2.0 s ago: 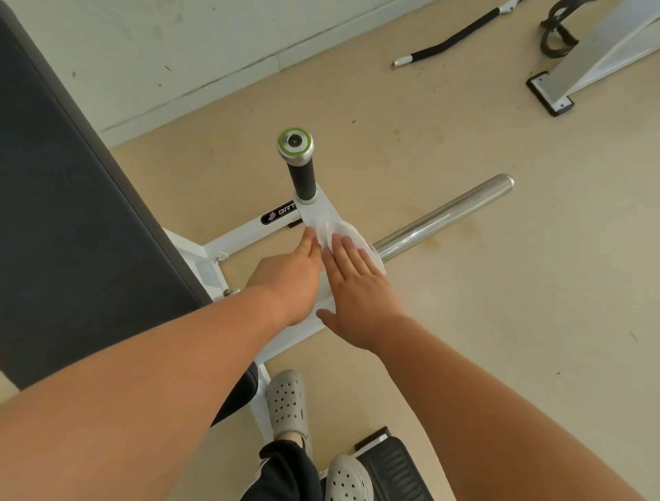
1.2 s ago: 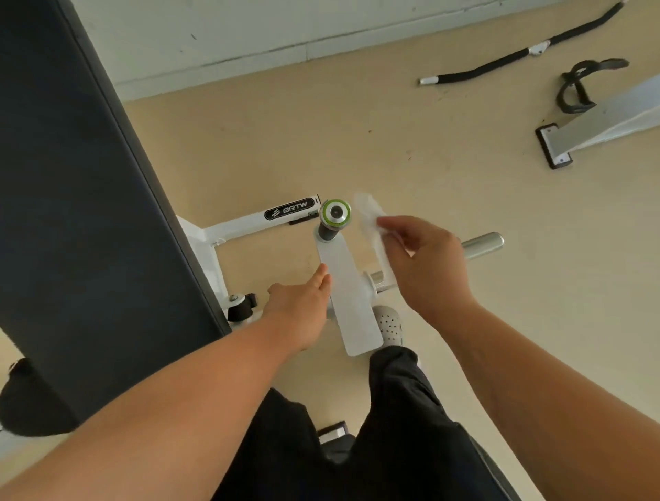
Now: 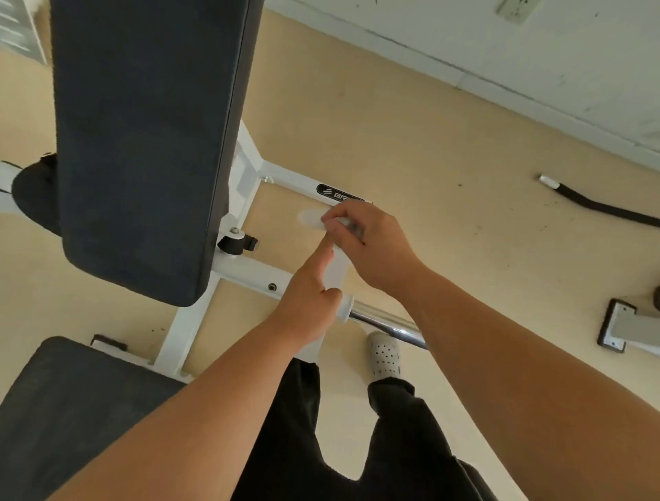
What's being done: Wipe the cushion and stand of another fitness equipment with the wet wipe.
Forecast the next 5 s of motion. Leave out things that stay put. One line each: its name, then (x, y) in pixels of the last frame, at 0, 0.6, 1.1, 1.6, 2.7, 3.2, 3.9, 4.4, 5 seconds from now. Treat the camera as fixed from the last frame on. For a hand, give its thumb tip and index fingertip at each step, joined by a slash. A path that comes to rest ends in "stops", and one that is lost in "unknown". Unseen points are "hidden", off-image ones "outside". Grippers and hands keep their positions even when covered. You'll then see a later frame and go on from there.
white wet wipe: (312, 218) (315, 210) (319, 211) (355, 213) (358, 214) (360, 210) (329, 214) (328, 223) (326, 219)
left hand: (328, 295)/(339, 223) (347, 282)/(340, 226) (347, 290)/(336, 228) (321, 256)/(331, 229) (324, 182)/(331, 192) (322, 180)/(333, 180) (324, 177)/(334, 181) (329, 176)/(341, 179) (328, 176)/(346, 180)
right hand: (334, 224)/(326, 223) (337, 221)/(322, 218) (344, 225)/(332, 207) (370, 215)/(347, 216) (366, 246)/(351, 217) (374, 252)/(352, 221) (355, 255)/(334, 217) (344, 259)/(325, 214) (351, 244)/(331, 212)

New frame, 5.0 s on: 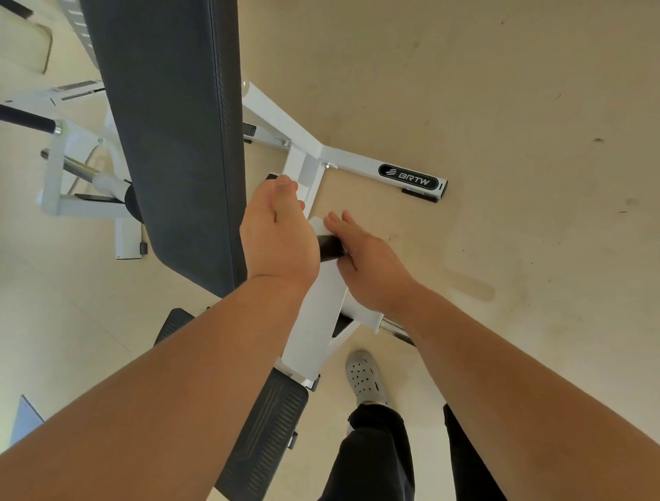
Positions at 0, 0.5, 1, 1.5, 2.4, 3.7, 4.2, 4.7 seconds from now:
white wet wipe: (321, 225) (352, 242) (347, 257) (333, 268) (342, 266) (304, 271) (323, 250) (313, 239)
left hand: (278, 183)/(305, 186) (278, 180)/(300, 188) (285, 295)/(296, 267) (319, 322)/(313, 292) (345, 291)/(325, 251) (296, 259)/(298, 236) (312, 252)/(323, 250) (303, 250)/(319, 239)
right hand: (351, 256)/(331, 216) (351, 273)/(338, 249) (335, 299)/(343, 251) (336, 317)/(338, 266) (316, 259)/(308, 231) (302, 211)/(290, 198) stops

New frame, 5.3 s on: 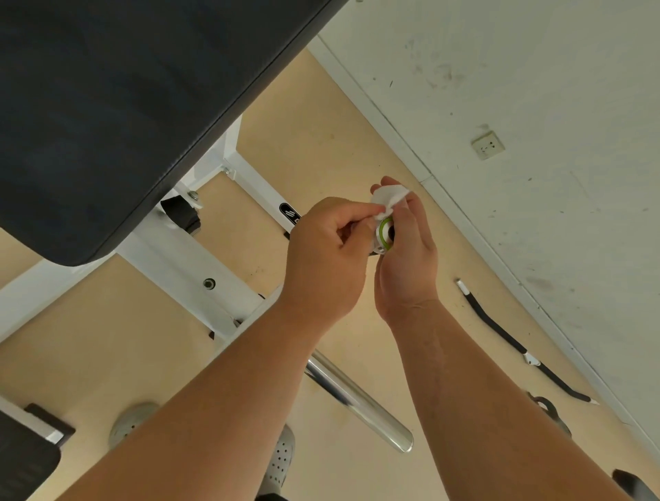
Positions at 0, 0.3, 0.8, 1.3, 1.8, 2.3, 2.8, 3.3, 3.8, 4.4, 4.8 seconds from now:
white wet wipe: (386, 201) (379, 215) (354, 229) (306, 313) (294, 397) (328, 400) (333, 381) (325, 382) (332, 373) (310, 359) (357, 408)
left hand: (366, 215)/(380, 205) (358, 218)/(372, 226) (342, 232)/(351, 239) (273, 330)/(286, 313) (283, 397)/(290, 384) (329, 406)/(329, 384) (335, 391)/(324, 397) (317, 385)/(317, 370) (306, 387)/(321, 354) (280, 386)/(294, 341) (275, 397)/(296, 344)
right hand: (394, 207)/(376, 188) (396, 205)/(376, 184) (396, 203)/(380, 181) (399, 200)/(386, 183) (309, 351)/(293, 360) (330, 388)/(328, 385) (331, 384)/(333, 379) (332, 387)/(327, 368) (337, 374)/(365, 346) (285, 380)/(313, 344) (333, 414)/(382, 397)

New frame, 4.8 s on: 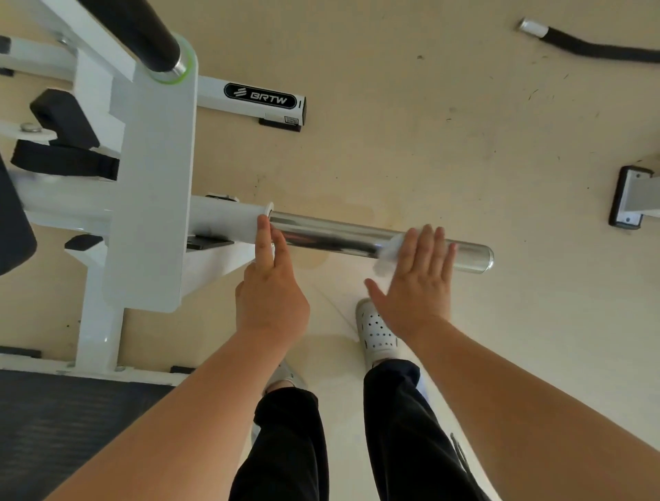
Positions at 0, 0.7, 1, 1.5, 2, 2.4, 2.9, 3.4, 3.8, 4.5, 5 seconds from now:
white wet wipe: (394, 254) (421, 254) (360, 244) (327, 242) (279, 230) (368, 247) (365, 250) (391, 255) (453, 267) (448, 266) (294, 234)
left hand: (283, 288)/(271, 225) (285, 281)/(289, 225) (284, 279)/(291, 224) (287, 277)/(265, 225) (279, 285)/(260, 242) (292, 287)/(265, 244) (336, 288)/(339, 247) (343, 290)/(344, 245) (349, 290)/(345, 245) (348, 289)/(348, 246) (284, 276)/(255, 238)
right hand: (369, 273)/(420, 227) (408, 293)/(441, 229) (337, 277)/(378, 216) (315, 276)/(336, 211) (283, 267)/(284, 206) (357, 279)/(377, 225) (354, 276)/(378, 226) (373, 276)/(416, 237) (420, 280)/(482, 236) (414, 281)/(474, 249) (295, 266)/(305, 219)

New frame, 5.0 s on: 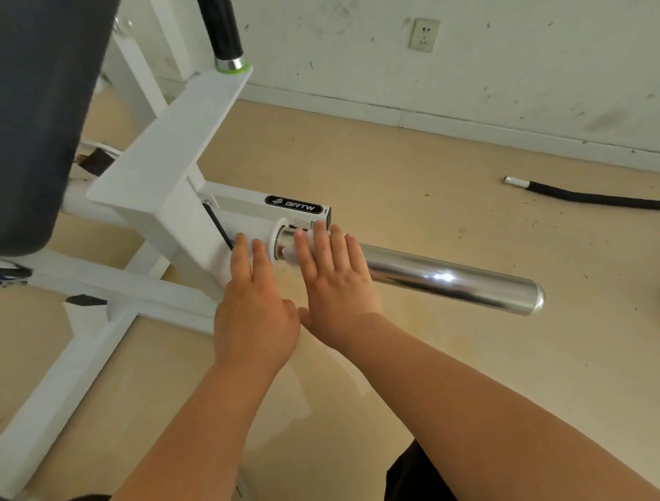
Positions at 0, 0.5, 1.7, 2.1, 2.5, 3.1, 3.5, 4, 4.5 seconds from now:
white wet wipe: (296, 248) (237, 229) (332, 256) (358, 276) (408, 283) (459, 295) (331, 270) (286, 254) (150, 246)
left hand: (278, 297)/(254, 240) (258, 310)/(242, 253) (277, 308)/(250, 245) (307, 319)/(298, 256) (352, 324)/(350, 263) (366, 316)/(366, 257) (259, 378)/(253, 327) (179, 272)/(81, 204) (85, 231)/(104, 178)
right hand: (293, 297)/(309, 225) (224, 256)/(234, 205) (317, 312)/(334, 243) (345, 315)/(364, 240) (384, 319)/(427, 247) (436, 333)/(480, 261) (357, 265)/(333, 225) (293, 257)/(296, 218) (133, 260)/(157, 202)

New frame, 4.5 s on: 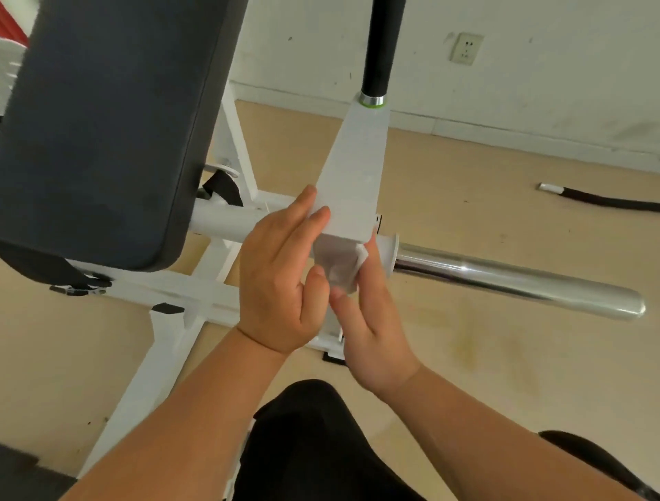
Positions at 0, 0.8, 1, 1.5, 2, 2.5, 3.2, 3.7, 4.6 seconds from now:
white wet wipe: (348, 267) (350, 275) (362, 275) (354, 293) (345, 321) (344, 310) (353, 335) (356, 329) (354, 305)
left hand: (310, 253)/(320, 207) (346, 281)/(360, 211) (379, 266)/(349, 210) (343, 324)/(350, 292) (338, 347)/(357, 302) (332, 347)/(350, 300) (333, 347)/(350, 308) (331, 347)/(355, 307) (338, 313)/(355, 295)
right hand: (337, 278)/(350, 228) (323, 323)/(370, 265) (319, 308)/(369, 268) (327, 332)/(358, 289) (319, 346)/(346, 310) (318, 337)/(348, 304) (343, 349)/(348, 328) (333, 353)/(349, 327) (360, 340)/(343, 292)

